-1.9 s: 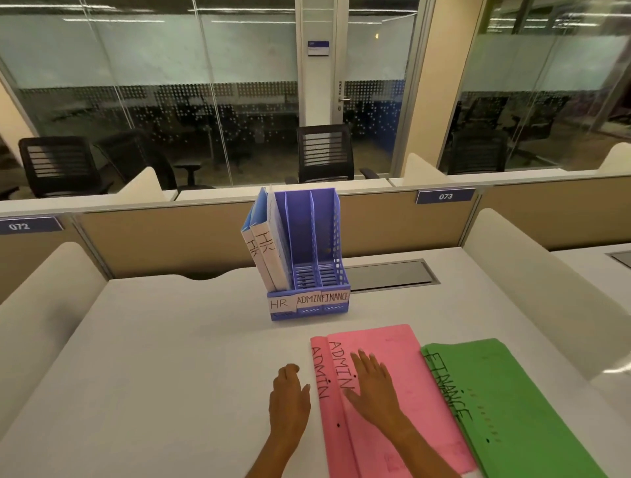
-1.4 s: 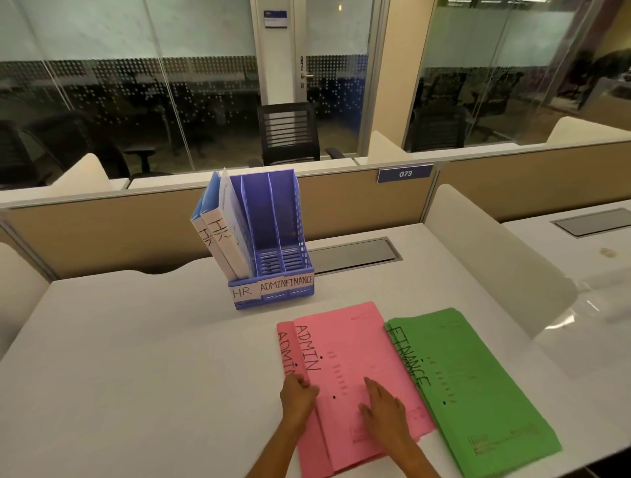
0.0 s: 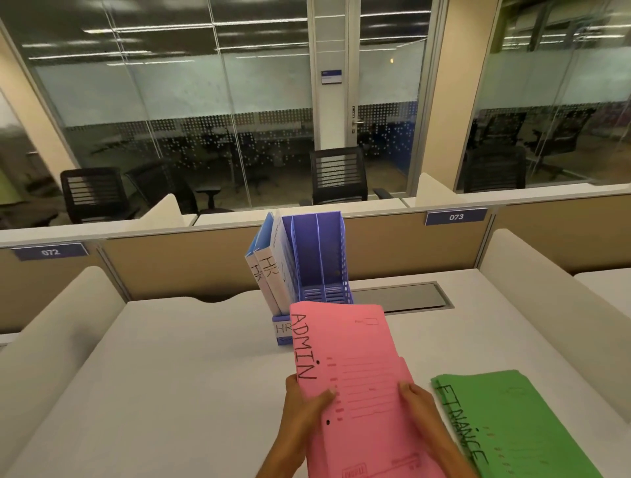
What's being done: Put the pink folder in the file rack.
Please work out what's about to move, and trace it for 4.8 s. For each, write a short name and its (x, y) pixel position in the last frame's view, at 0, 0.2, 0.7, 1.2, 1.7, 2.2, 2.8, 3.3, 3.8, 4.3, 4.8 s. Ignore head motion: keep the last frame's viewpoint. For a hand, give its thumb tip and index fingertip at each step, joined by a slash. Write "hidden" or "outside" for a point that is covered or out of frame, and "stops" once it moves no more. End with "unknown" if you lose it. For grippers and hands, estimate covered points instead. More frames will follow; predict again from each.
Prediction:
pink ADMIN folder: (357, 394) (351, 384) (338, 336) (279, 216) (295, 212) (299, 218) (301, 246) (298, 257) stops
pink ADMIN folder: (406, 373) (406, 373) (406, 373) (406, 373) (406, 373) (406, 373) (406, 373) (406, 373) (406, 373) (406, 373) (404, 460)
left hand: (342, 394)/(315, 378) (341, 385)/(313, 376) (311, 333)/(296, 325) (282, 256)/(262, 248) (299, 256)/(283, 251) (304, 259)/(289, 253) (311, 285)/(292, 278) (308, 314)/(293, 306) (316, 376)/(305, 363) (335, 434)/(323, 425) (354, 436)/(341, 435)
right hand: (399, 381)/(388, 390) (390, 381)/(380, 389) (372, 327)/(363, 332) (324, 318)/(332, 291) (326, 337)/(331, 312) (325, 346)/(330, 317) (323, 348)/(329, 318) (323, 340)/(335, 315) (343, 376)/(355, 345) (376, 434)/(392, 403) (388, 463)/(405, 431)

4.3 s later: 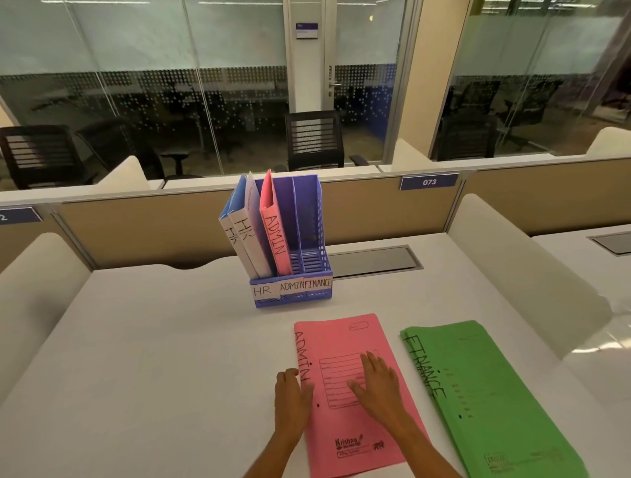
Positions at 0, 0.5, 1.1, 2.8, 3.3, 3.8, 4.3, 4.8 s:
pink ADMIN folder: (355, 392) (355, 390) (348, 331) (293, 203) (278, 181) (279, 192) (281, 201) (282, 211)
left hand: (313, 383)/(301, 376) (330, 383)/(318, 383) (341, 323)/(328, 311) (303, 209)/(290, 197) (290, 150)/(281, 151) (286, 172)/(274, 159) (289, 178)/(277, 155) (290, 212)/(276, 184)
right hand: (349, 380)/(365, 353) (360, 403)/(376, 377) (395, 325)/(397, 333) (282, 284)/(297, 262) (280, 214)/(290, 200) (277, 227)/(288, 213) (277, 231)/(288, 220) (280, 255)/(290, 243)

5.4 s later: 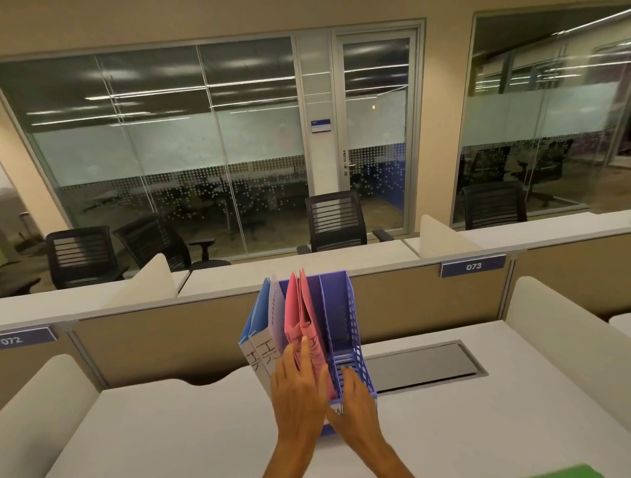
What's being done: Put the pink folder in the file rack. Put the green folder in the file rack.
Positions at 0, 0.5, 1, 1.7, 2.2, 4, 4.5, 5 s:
pink ADMIN folder: (310, 320) (312, 334) stops
green FINANCE folder: (572, 473) (572, 473) (572, 473) outside outside (373, 327) (352, 297) (351, 302)
left hand: (327, 370)/(305, 347) outside/(385, 451) outside outside outside unknown
right hand: (316, 402)/(343, 368) (403, 461)/(424, 420) outside outside outside (365, 359)/(364, 352) (341, 324)/(341, 321) (336, 335)/(341, 335)

